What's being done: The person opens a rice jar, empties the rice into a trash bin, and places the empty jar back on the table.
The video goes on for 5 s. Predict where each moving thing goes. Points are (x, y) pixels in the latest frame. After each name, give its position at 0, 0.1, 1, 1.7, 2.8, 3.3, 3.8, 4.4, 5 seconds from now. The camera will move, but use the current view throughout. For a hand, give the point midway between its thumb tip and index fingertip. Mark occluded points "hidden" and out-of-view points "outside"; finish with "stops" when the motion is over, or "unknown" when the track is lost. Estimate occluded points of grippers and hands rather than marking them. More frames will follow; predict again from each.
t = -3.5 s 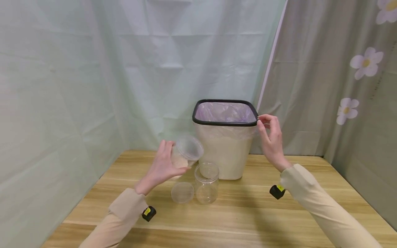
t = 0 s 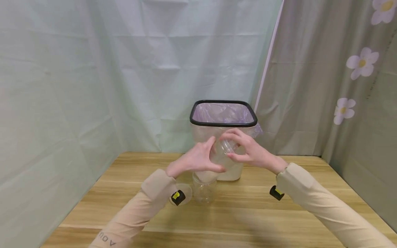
clear plastic jar with rice: (215, 160) (214, 161) (212, 155) (212, 155) (215, 164) (216, 169) (215, 170) (210, 162) (209, 161)
clear round jar lid: (229, 145) (228, 146) (229, 147) (230, 147) (228, 147) (229, 150) stops
left hand: (215, 158) (214, 160) (210, 159) (211, 157) (215, 161) (215, 165) (214, 168) (211, 165) (209, 166)

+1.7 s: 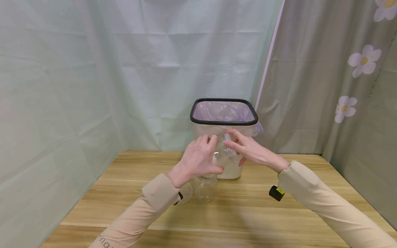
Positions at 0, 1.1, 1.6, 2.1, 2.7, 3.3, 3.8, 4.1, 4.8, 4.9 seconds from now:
clear plastic jar with rice: (212, 154) (216, 163) (216, 167) (215, 169) (211, 161) (210, 160) (211, 160) (211, 162) (211, 171) (212, 172)
clear round jar lid: (231, 146) (229, 146) (229, 149) (230, 153) (228, 148) (229, 150) (230, 150) (229, 151) (228, 155) (228, 156)
left hand: (211, 156) (215, 160) (216, 164) (214, 167) (211, 164) (210, 165) (211, 165) (211, 165) (212, 170) (212, 170)
right hand: (217, 139) (214, 144) (214, 148) (214, 153) (212, 147) (213, 147) (214, 148) (213, 150) (212, 157) (212, 158)

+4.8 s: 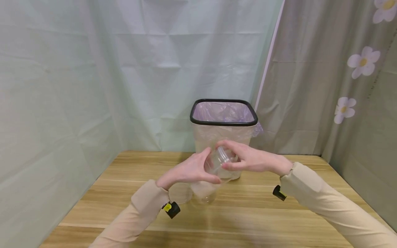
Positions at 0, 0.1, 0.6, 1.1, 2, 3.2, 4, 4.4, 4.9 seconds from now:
clear plastic jar with rice: (211, 172) (211, 172) (211, 173) (209, 168) (210, 166) (211, 174) (207, 171) (206, 168) (205, 166)
clear round jar lid: (227, 156) (227, 156) (226, 158) (228, 158) (229, 156) (228, 158) (238, 154) (250, 158) (259, 164)
left hand: (211, 170) (211, 170) (210, 172) (209, 173) (210, 171) (209, 175) (204, 170) (200, 169) (200, 166)
right hand: (211, 158) (212, 159) (211, 160) (213, 149) (216, 152) (216, 163) (227, 155) (239, 159) (247, 164)

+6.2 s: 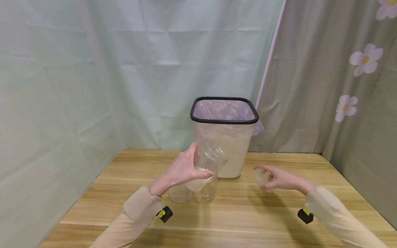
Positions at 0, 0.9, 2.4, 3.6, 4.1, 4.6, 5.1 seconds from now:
clear plastic jar with rice: (205, 165) (197, 154) (173, 138) (167, 133) (165, 131) stops
clear round jar lid: (263, 178) (255, 186) (244, 187) (243, 191) stops
left hand: (198, 166) (192, 151) (168, 136) (161, 129) (159, 129) stops
right hand: (251, 178) (243, 185) (234, 187) (233, 183) (239, 169) (250, 150) (259, 127)

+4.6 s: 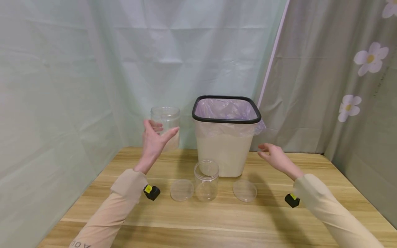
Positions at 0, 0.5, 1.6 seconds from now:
clear plastic jar with rice: (166, 128) (166, 127) (170, 119)
left hand: (160, 126) (160, 125) (164, 117)
right hand: (252, 150) (262, 126) (248, 100)

